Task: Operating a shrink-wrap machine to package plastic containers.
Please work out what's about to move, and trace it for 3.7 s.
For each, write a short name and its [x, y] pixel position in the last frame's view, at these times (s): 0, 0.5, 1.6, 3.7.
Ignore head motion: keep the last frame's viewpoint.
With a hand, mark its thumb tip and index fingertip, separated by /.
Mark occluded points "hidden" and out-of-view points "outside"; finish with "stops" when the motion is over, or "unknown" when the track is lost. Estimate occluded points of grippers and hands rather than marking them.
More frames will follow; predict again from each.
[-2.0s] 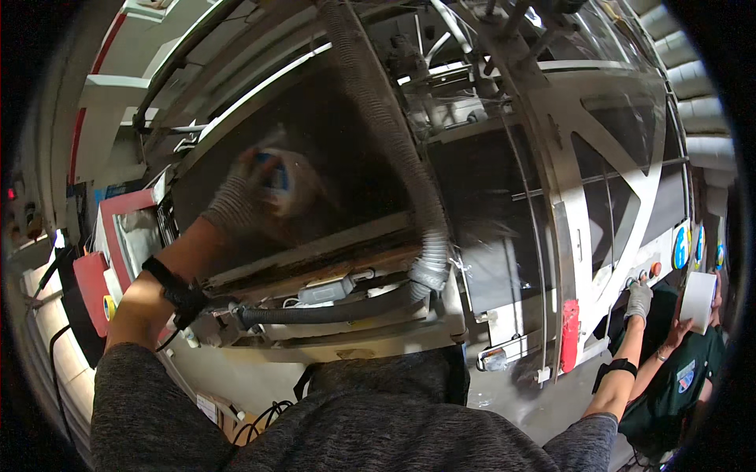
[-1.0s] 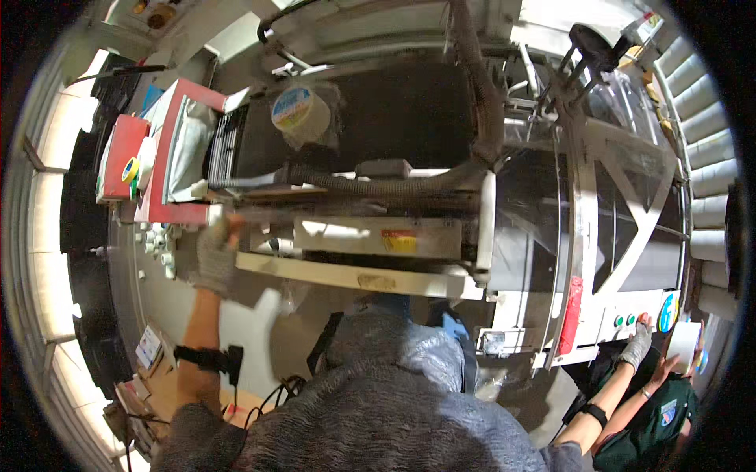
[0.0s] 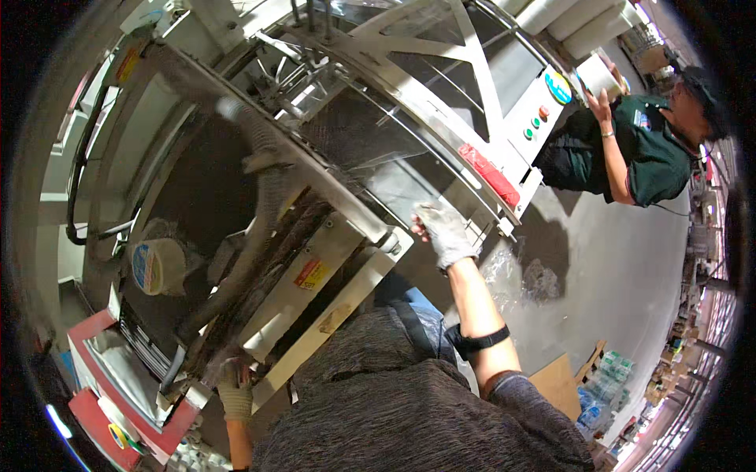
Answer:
clear plastic shrink film: [384, 171] [348, 170] [358, 160] [358, 160]
left hand: [244, 368]/[242, 364] [299, 377]/[298, 370] [93, 310]/[86, 298] unknown
right hand: [423, 205]/[417, 209] [365, 191]/[368, 196] [423, 198]/[423, 190] [444, 285]/[442, 282]

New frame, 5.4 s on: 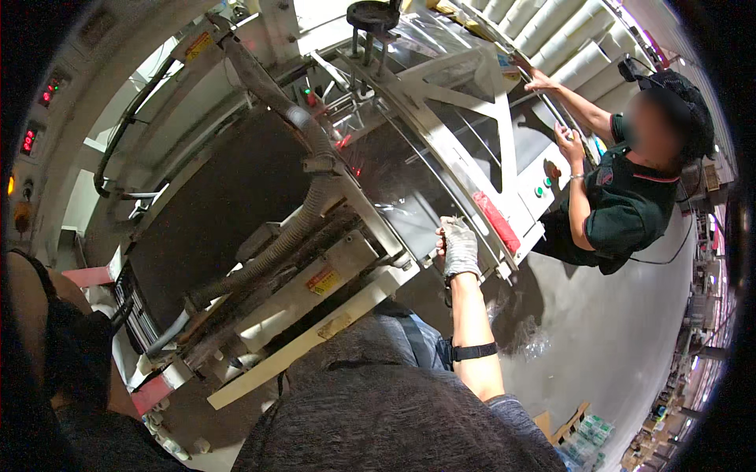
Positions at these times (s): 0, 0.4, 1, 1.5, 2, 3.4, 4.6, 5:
white round container with blue label: [508, 73] [508, 73] [508, 73] [508, 73] [508, 73] [308, 183] [179, 277] [179, 277]
clear plastic shrink film: [402, 201] [399, 196] [402, 187] [400, 187] [410, 185] [396, 182] [414, 184] [414, 184]
right hand: [442, 219]/[440, 219] [438, 207]/[438, 207] [438, 206]/[433, 213] [443, 209]/[435, 223] [446, 207]/[434, 226] [421, 205]/[425, 208] [417, 276]/[423, 283] [394, 285]/[399, 288]

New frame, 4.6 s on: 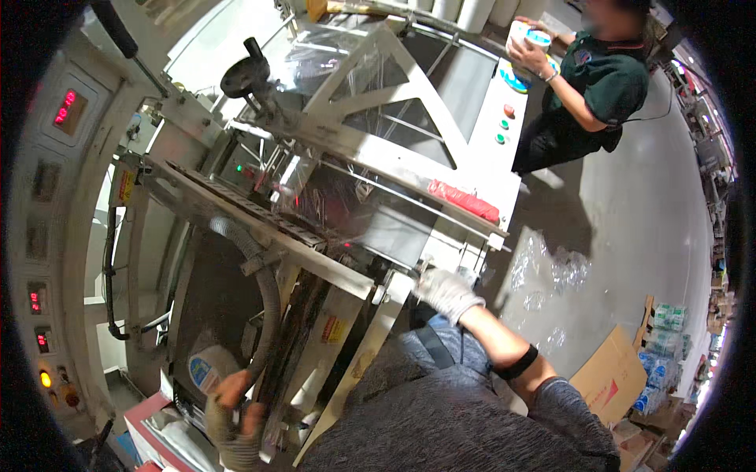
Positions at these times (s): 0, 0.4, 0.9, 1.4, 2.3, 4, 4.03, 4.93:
white round container with blue label: [528, 41] [528, 41] [528, 41] [528, 41] [528, 41] [528, 41] [528, 41] [277, 240]
clear plastic shrink film: [360, 224] [360, 224] [360, 224] [360, 224] [360, 224] [352, 212] stops
left hand: [256, 396]/[242, 372] [321, 387]/[319, 362] [336, 386]/[330, 361] [334, 382]/[329, 356] [297, 400]/[287, 379] [227, 293]/[224, 270] [229, 289]/[225, 267] [284, 298]/[274, 243]
right hand: [420, 287]/[430, 289] [406, 302]/[412, 301] [410, 298]/[416, 300] [410, 299]/[416, 299] [443, 254]/[447, 261] [411, 216]/[413, 215] [408, 216]/[410, 214] [390, 221]/[398, 220]

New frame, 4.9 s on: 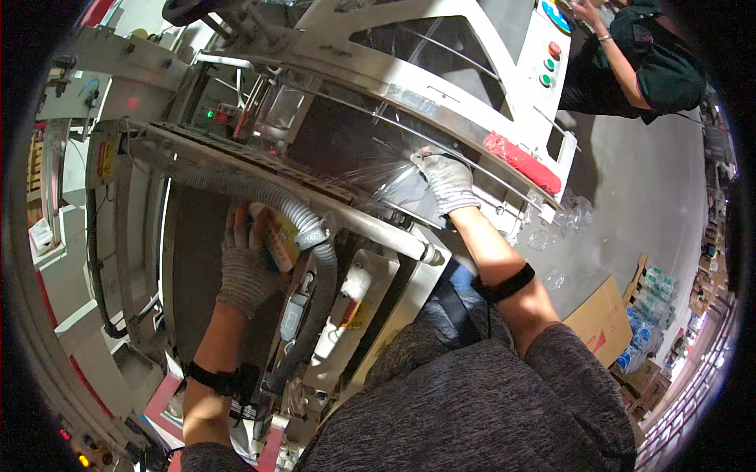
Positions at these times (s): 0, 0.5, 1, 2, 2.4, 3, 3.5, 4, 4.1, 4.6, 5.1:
white round container with blue label: [275, 237] [227, 326] outside outside outside outside hidden hidden hidden hidden hidden
white round container with blue label: hidden hidden outside outside outside outside outside [264, 249] [269, 238] [277, 236] [228, 301]
clear plastic shrink film: [378, 169] [384, 177] [398, 211] [398, 211] [398, 211] [398, 211] [398, 211] [386, 186] [376, 179] [373, 169] [361, 166]
left hand: [286, 271]/[264, 208] [225, 351]/[206, 317] [318, 438]/[290, 424] [382, 419]/[378, 409] [381, 421]/[379, 413] [377, 420]/[378, 410] [297, 436]/[296, 433] [259, 291]/[234, 240] [279, 276]/[250, 218] [292, 256]/[264, 208] [233, 320]/[210, 285]
right hand: [412, 164]/[420, 160] [417, 169]/[426, 162] [438, 267]/[443, 267] [431, 265]/[439, 261] [432, 266]/[439, 263] [430, 263]/[440, 262] [439, 267]/[442, 263] [442, 187]/[443, 178] [430, 176]/[438, 166] [411, 160]/[415, 160] [400, 162]/[407, 152]

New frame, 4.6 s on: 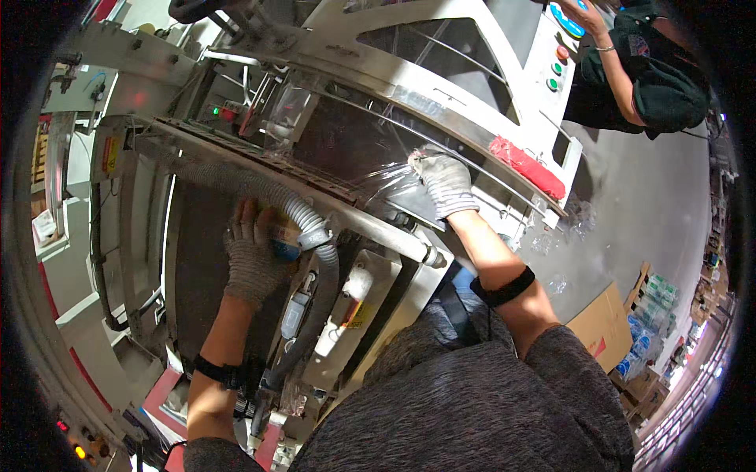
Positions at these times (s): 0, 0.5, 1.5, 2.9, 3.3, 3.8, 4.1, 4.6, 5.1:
white round container with blue label: [280, 235] [230, 299] outside hidden hidden hidden hidden hidden hidden
white round container with blue label: [600, 2] [600, 2] [600, 2] [600, 2] [600, 2] [600, 2] [275, 236] [273, 239] [226, 340]
clear plastic shrink film: [378, 171] [366, 167] [395, 198] [395, 198] [395, 198] [379, 171] [366, 174] [378, 173] [390, 179]
left hand: [295, 255]/[268, 206] [234, 317]/[212, 282] [387, 436]/[384, 427] [221, 420]/[214, 414] [188, 349]/[190, 334] [243, 294]/[222, 243] [292, 268]/[270, 207] [287, 267]/[263, 214] [208, 343]/[188, 320]
right hand: [416, 161]/[420, 161] [405, 163]/[412, 153] [420, 292]/[430, 274] [441, 286]/[442, 275] [475, 234]/[476, 233] [435, 178]/[438, 162] [415, 174]/[417, 172] [416, 168]/[422, 168] [441, 220]/[452, 212]

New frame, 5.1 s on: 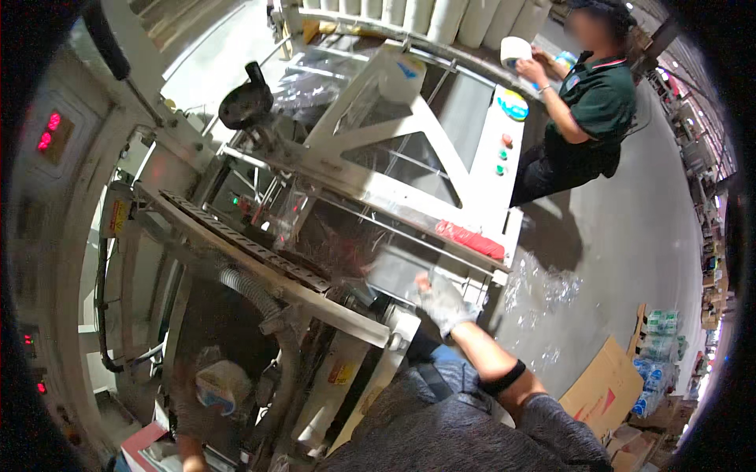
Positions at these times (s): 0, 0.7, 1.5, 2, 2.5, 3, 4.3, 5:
white round container with blue label: [222, 387] outside outside hidden hidden hidden hidden hidden
white round container with blue label: [403, 78] [403, 78] [403, 78] [403, 78] [403, 78] [276, 303] [228, 408] [228, 408]
left hand: [203, 391]/[188, 366] [324, 463]/[298, 438] [333, 452]/[316, 433] [219, 423]/[205, 395] [218, 355]/[212, 324] [285, 338]/[266, 285] [213, 420]/[175, 386] [359, 452]/[351, 427]
right hand: [410, 293]/[420, 287] [396, 357]/[407, 340] [398, 355]/[409, 345] [427, 302]/[434, 302] [412, 260]/[414, 255] [390, 256]/[393, 248] [418, 339]/[422, 336] [394, 357]/[403, 348]

